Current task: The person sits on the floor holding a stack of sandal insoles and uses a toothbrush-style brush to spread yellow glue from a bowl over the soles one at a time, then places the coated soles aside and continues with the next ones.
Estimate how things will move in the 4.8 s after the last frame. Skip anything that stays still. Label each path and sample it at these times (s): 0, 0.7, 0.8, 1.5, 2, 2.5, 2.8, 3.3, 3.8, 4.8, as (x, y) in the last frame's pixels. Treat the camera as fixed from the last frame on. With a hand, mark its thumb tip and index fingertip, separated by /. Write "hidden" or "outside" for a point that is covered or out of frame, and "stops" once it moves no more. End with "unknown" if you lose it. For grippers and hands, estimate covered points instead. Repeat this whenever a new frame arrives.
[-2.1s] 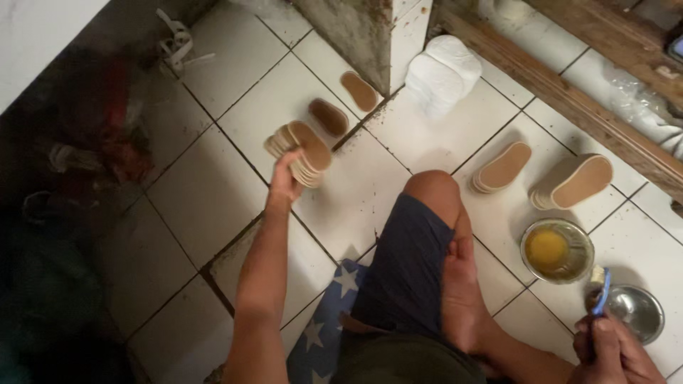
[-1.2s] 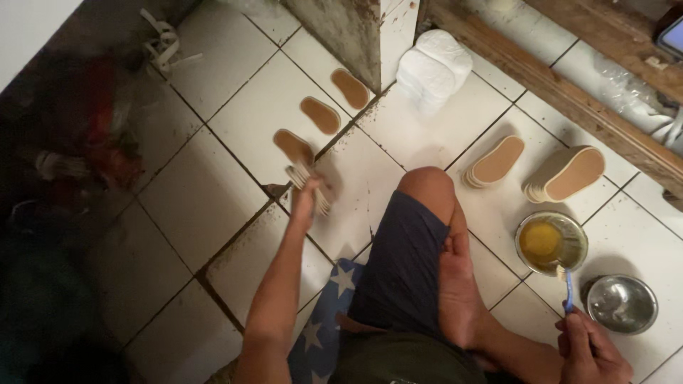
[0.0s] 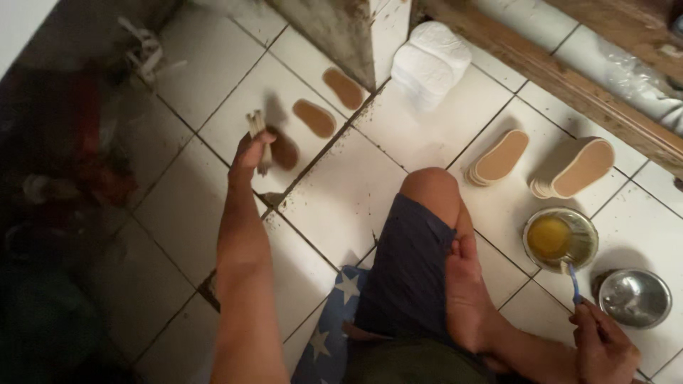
blue toothbrush: (574, 282) (579, 280) (581, 280) (570, 253) outside outside outside outside outside outside
stack of tan insoles: (259, 141) (254, 149) (288, 169) (422, 198) (486, 239) (626, 332) outside outside outside outside
tan insole: hidden hidden hidden (431, 194) (494, 238) (642, 351) outside outside outside outside
left hand: (273, 136)/(273, 137) (266, 142)/(261, 134) (291, 157)/(297, 150) (433, 217)/(443, 182) (489, 263)/(517, 222) (622, 371)/(656, 323) outside outside outside outside
right hand: (582, 310)/(581, 306) (587, 307)/(584, 301) (589, 307)/(586, 298) (578, 272)/(580, 263) outside outside outside outside outside outside

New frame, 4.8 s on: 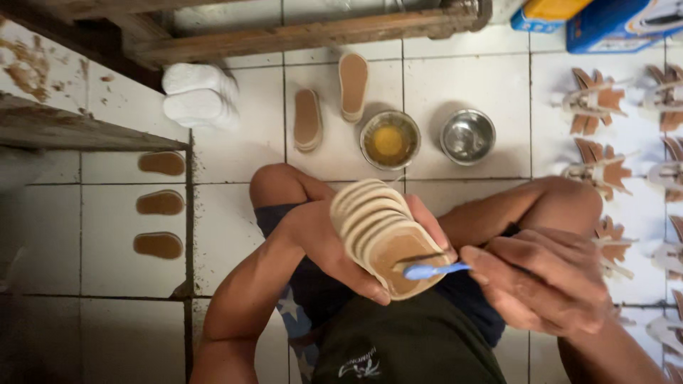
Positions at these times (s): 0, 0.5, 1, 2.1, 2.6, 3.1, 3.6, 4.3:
blue toothbrush: (433, 270) (433, 266) (431, 282) (441, 281) (492, 215) (448, 242) (451, 224) (396, 154)
stack of tan insoles: (384, 238) (405, 211) (411, 198) (417, 196) (413, 210) (383, 199) (343, 201) (136, 297)
tan insole: (406, 259) (420, 226) (422, 209) (428, 205) (429, 221) (396, 204) (357, 202) hidden
left hand: (387, 308)/(435, 251) (388, 277)/(444, 217) (393, 249)/(445, 200) (393, 226)/(450, 186) (395, 249)/(450, 205) (371, 228)/(415, 188) (339, 225)/(360, 187) (141, 284)/(146, 284)
right hand: (477, 259)/(469, 247) (470, 255)/(467, 246) (476, 272)/(463, 261) (484, 273)/(479, 261) (521, 223)/(531, 203) (472, 256)/(465, 235) (471, 239)/(465, 219) (418, 169)/(415, 167)

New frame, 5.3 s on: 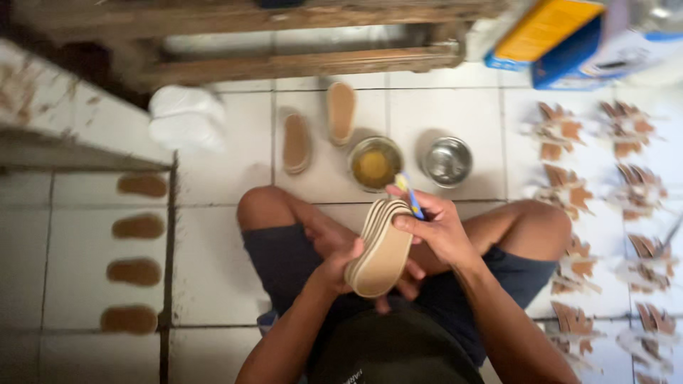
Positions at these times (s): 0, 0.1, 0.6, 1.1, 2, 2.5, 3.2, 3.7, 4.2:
blue toothbrush: (411, 198) (414, 201) (382, 168) (486, 159) (436, 213) (454, 246) (472, 223) (465, 268) (467, 262)
stack of tan insoles: (380, 247) (389, 255) (312, 229) (273, 222) (395, 235) (420, 233) (410, 260) (435, 239) (451, 202)
tan insole: (385, 253) (394, 261) (321, 227) (280, 222) (407, 241) (429, 248) (437, 256) (460, 248) (465, 221)
left hand: (362, 245)/(412, 248) (364, 249)/(422, 246) (313, 247)/(335, 205) (267, 234)/(297, 198) (377, 262)/(429, 213) (394, 274)/(452, 217) (464, 286)/(419, 244) (462, 289)/(491, 213) (431, 269)/(490, 205)
right hand: (397, 221)/(388, 191) (402, 229)/(391, 202) (396, 176)/(392, 166) (498, 178)/(491, 160) (474, 223)/(472, 199) (495, 241)/(492, 229) (501, 237)/(506, 213) (489, 264)/(504, 267) (503, 257)/(503, 243)

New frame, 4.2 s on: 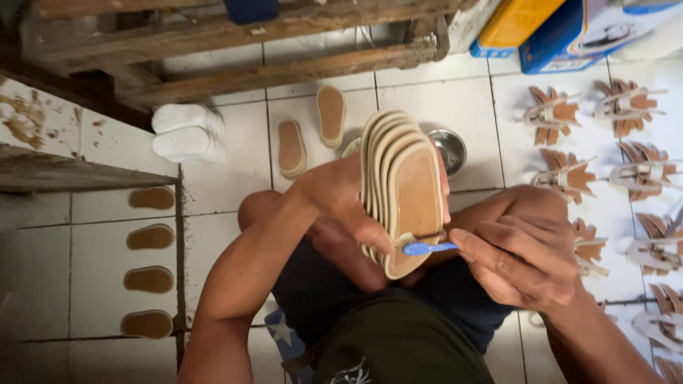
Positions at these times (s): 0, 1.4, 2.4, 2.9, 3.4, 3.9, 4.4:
blue toothbrush: (429, 247) (438, 229) (407, 266) (435, 232) (414, 240) (438, 222) (422, 207)
stack of tan insoles: (402, 193) (356, 282) (376, 267) (378, 190) (389, 190) (391, 227) (354, 229)
tan insole: (416, 209) (371, 279) (394, 262) (390, 200) (401, 201) (398, 240) (364, 238)
left hand: (388, 255)/(439, 193) (407, 286)/(358, 269) (418, 275)/(373, 244) (357, 229)/(414, 183) (377, 226)/(419, 184) (369, 257)/(416, 226) (341, 260)/(380, 223)
right hand: (464, 241)/(457, 227) (470, 251)/(474, 230) (446, 274)/(454, 269) (469, 243)/(471, 224) (447, 252)/(440, 235) (468, 237)/(466, 223) (453, 224)/(447, 207)

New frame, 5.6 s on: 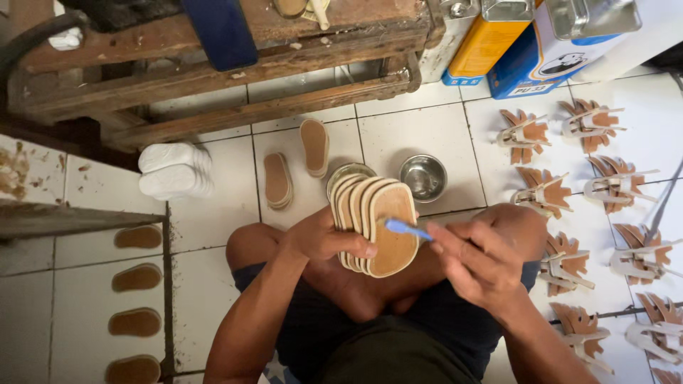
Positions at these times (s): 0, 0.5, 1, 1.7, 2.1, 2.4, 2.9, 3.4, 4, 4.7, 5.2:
blue toothbrush: (407, 228) (416, 237) (426, 253) (427, 217) (350, 197) (318, 205) (306, 240) (367, 193) (434, 173) (389, 284) (405, 244)
stack of tan insoles: (375, 224) (384, 237) (380, 201) (285, 217) outside outside (286, 292) (321, 273) (257, 252) (364, 255) (347, 251)
tan insole: (392, 229) (399, 243) (395, 204) (305, 211) outside outside stops
left hand: (367, 251)/(389, 216) (375, 261)/(389, 241) (363, 218)/(376, 205) (287, 232)/(284, 201) outside outside (273, 293)/(302, 280) (313, 293)/(340, 244) (251, 275)/(280, 224) (351, 290)/(390, 240) (389, 275)/(370, 220)
right hand: (438, 234)/(435, 218) (454, 247)/(448, 228) (458, 262)/(450, 247) (444, 240)/(438, 227) (369, 210)/(361, 207) (342, 221)/(334, 219) (313, 258)/(302, 231) (380, 200)/(376, 194) (457, 187)/(450, 175) (411, 276)/(407, 265) (435, 245)/(437, 239)

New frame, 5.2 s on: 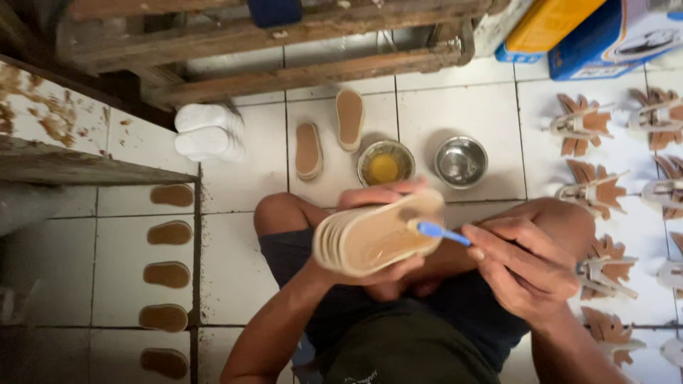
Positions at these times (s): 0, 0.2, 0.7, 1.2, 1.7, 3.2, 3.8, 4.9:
blue toothbrush: (442, 233) (427, 234) (427, 261) (435, 274) (434, 296) (465, 272) (440, 222) (323, 209)
stack of tan insoles: (379, 234) (393, 231) (404, 240) (409, 249) (414, 221) (390, 283) (342, 223) outside
left hand: (422, 264)/(410, 203) (441, 259)/(396, 209) (446, 266)/(414, 221) (386, 312)/(436, 253) (392, 266)/(449, 214) (441, 297)/(385, 263) (349, 240)/(352, 204) outside
right hand: (476, 237)/(480, 232) (457, 248)/(460, 239) (451, 275)/(453, 269) (468, 274)/(467, 258) (470, 291)/(463, 280) (494, 281)/(501, 262) (459, 250)/(455, 230) (342, 218)/(338, 215)

